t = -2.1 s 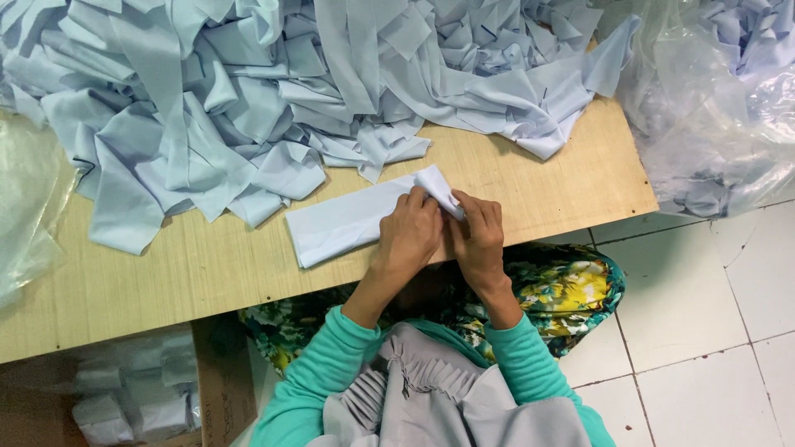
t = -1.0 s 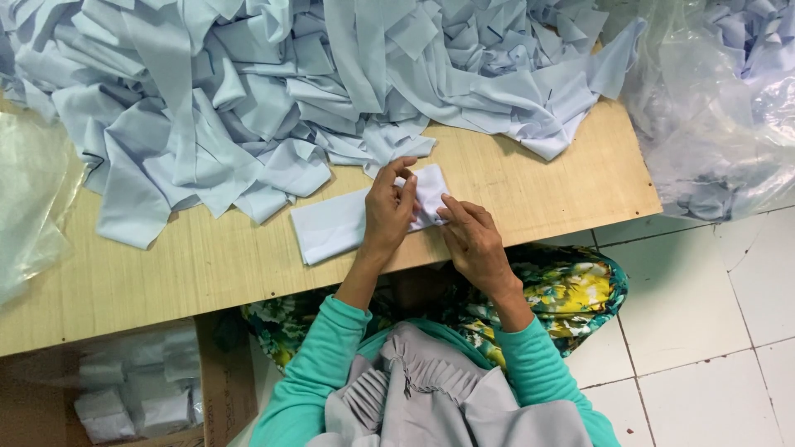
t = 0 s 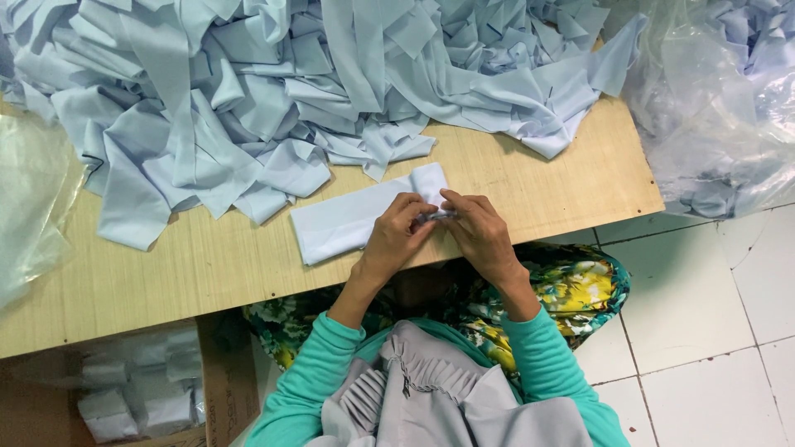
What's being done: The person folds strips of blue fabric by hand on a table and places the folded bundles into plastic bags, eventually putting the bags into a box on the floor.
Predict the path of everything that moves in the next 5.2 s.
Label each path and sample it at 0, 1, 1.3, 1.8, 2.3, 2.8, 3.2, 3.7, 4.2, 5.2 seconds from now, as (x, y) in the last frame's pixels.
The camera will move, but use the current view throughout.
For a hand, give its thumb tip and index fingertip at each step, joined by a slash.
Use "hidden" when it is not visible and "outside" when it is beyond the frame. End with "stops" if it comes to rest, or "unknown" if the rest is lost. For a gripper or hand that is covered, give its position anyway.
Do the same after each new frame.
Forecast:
left hand: (435, 223)/(433, 208) (431, 223)/(426, 219) (433, 224)/(430, 216) (423, 218)/(430, 213) (418, 225)/(420, 215) (415, 223)/(418, 214) (408, 218)/(409, 218) (398, 192)/(396, 210) (385, 200)/(382, 170) (388, 208)/(393, 178)
right hand: (446, 219)/(443, 188) (448, 217)/(436, 211) (448, 215)/(440, 211) (446, 218)/(443, 219) (442, 229)/(431, 219) (422, 219)/(452, 210) (420, 225)/(424, 212) (418, 232)/(404, 217) (411, 233)/(397, 218) (396, 231)/(411, 213)

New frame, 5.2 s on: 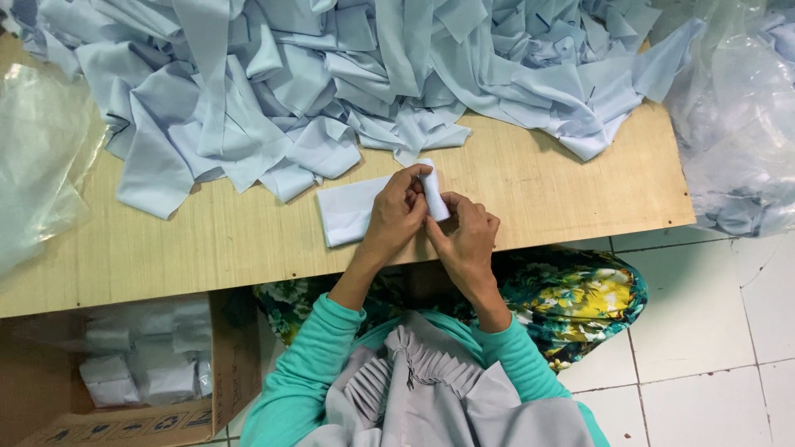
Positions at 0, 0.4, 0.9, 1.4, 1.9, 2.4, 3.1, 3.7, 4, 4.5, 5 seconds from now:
folded light blue fabric bundle: (388, 202) (415, 197) (433, 190) (433, 190) (440, 188) stops
left hand: (419, 197)/(429, 167) (437, 202)/(439, 171) (455, 194)/(458, 165) (449, 207)/(456, 177) (462, 218)/(446, 207) (455, 207)/(449, 201) (458, 197)/(450, 198) (453, 202)/(448, 185) (449, 198)/(448, 182) stops
right hand: (425, 221)/(442, 204) (455, 211)/(476, 186) (482, 202)/(479, 183) (481, 204)/(473, 186) (481, 201)/(478, 183) (481, 203)/(489, 184) (479, 202)/(484, 181) (472, 207)/(460, 189) (474, 212)/(455, 189) (474, 212)/(475, 177) (455, 209)/(486, 168)

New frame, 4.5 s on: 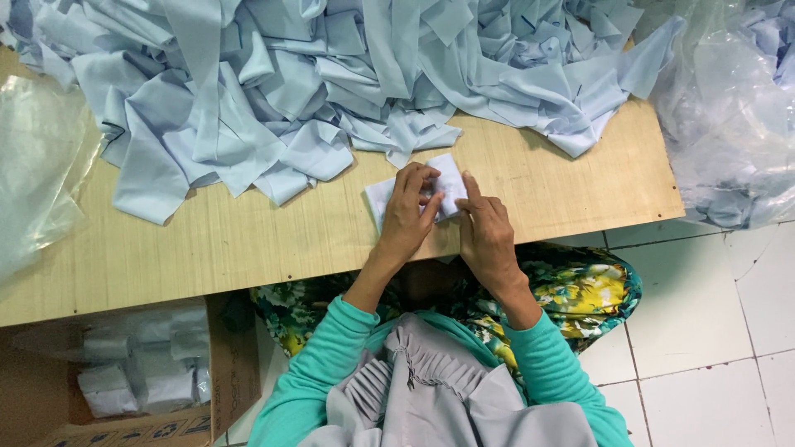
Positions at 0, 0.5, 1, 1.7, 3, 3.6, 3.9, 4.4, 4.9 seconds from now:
left hand: (442, 193)/(439, 173) (441, 194)/(437, 176) (431, 196)/(429, 176) (426, 186)/(427, 176) (433, 204)/(437, 178) (430, 203)/(435, 180) (432, 204)/(433, 185) (431, 202)/(427, 187) (431, 203)/(424, 187)
right hand: (465, 210)/(464, 175) (446, 208)/(475, 167) (445, 205)/(468, 158) (461, 188)/(463, 152) (463, 189)/(456, 170) (455, 202)/(444, 184) (461, 200)/(450, 186) (444, 205)/(445, 194) (437, 199)/(461, 165)

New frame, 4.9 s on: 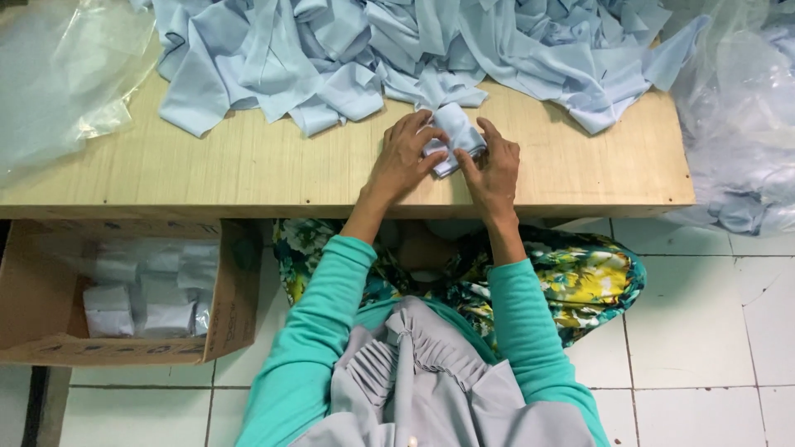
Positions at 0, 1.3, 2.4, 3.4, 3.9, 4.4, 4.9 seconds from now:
folded light blue fabric bundle: (453, 137) (441, 151) (443, 138) (439, 135) (437, 135) (444, 149) (371, 123)
left hand: (449, 156)/(445, 141) (427, 169)/(447, 143) (451, 177)/(470, 134) (454, 169)/(471, 123) (454, 194)/(469, 128) (446, 184)/(451, 122) (371, 133)/(368, 101)
right hand: (456, 151)/(482, 119) (449, 173)/(462, 130) (456, 172)/(480, 133) (455, 161)/(465, 155) (449, 154)/(460, 142) (442, 160)/(454, 142) (376, 136)/(375, 109)

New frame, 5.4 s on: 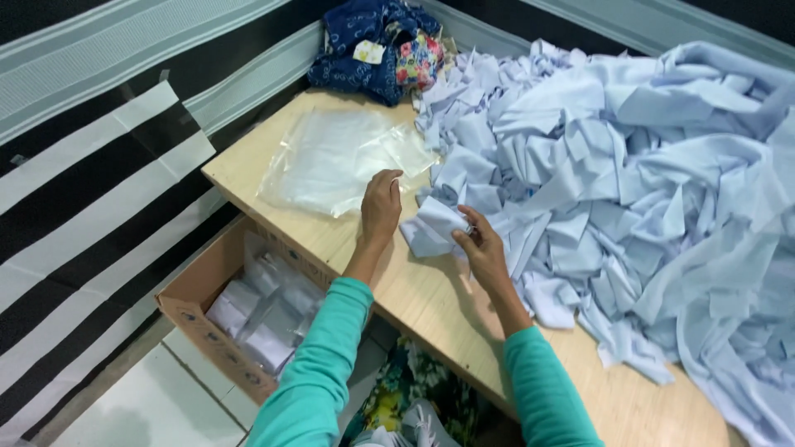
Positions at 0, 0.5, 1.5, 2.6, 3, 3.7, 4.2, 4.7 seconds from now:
folded light blue fabric bundle: (447, 223) (472, 213) (602, 327) (553, 333) (547, 329) (507, 313) (498, 311) (449, 274)
clear plastic bag: (385, 168) (396, 164) (465, 312) (487, 311) (495, 312) (487, 316) (475, 307) (473, 302)
left hand: (395, 180)/(402, 171) (407, 174)/(402, 173) (531, 335)/(524, 331) (543, 330)/(541, 328) (558, 352)/(557, 344) (561, 348)/(560, 343) (514, 343)/(517, 301) (510, 347)/(517, 304)
right hand: (454, 232)/(462, 204) (483, 222)/(491, 205) (623, 350)/(628, 328) (568, 353)/(580, 336) (560, 344)/(573, 332) (532, 347)/(546, 337) (513, 330)/(527, 326) (490, 298)/(485, 289)

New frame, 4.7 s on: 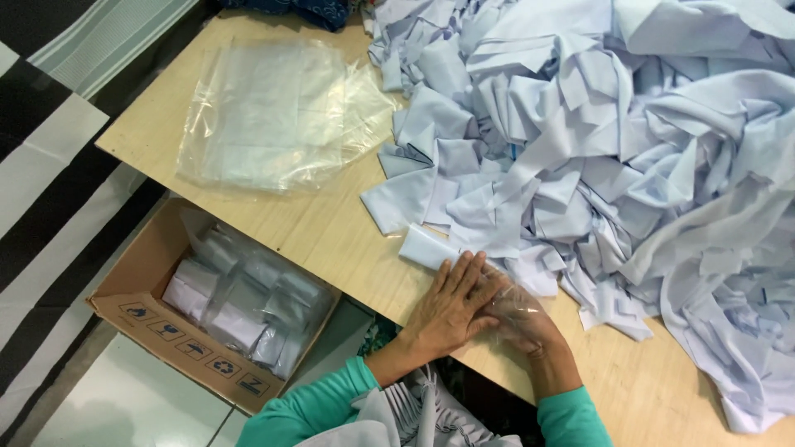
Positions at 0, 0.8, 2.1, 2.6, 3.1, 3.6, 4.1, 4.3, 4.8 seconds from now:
folded light blue fabric bundle: (430, 250) (416, 240) (339, 196) (337, 187) stops
clear plastic bag: (460, 283) (446, 277) (370, 227) (362, 217) stops
loose light blue fabric strip: (402, 197) (402, 197) (402, 197) (453, 137) (446, 182) (462, 210) (575, 334) (599, 337) (658, 385)
left hand: (500, 324)/(508, 277) (502, 311)/(496, 257) (426, 228)/(425, 220) (451, 103)/(444, 101) (475, 155)/(446, 143) (480, 203)/(471, 198) (620, 361)/(615, 340) (589, 382)/(616, 310) (560, 375)/(580, 341)
right hand: (479, 281)/(472, 268) (582, 245)/(518, 248) (570, 257)/(563, 240) (571, 269)/(569, 250) (584, 298)/(582, 277) (580, 306)/(578, 283) (631, 320)/(630, 309) (662, 326)/(652, 325) outside

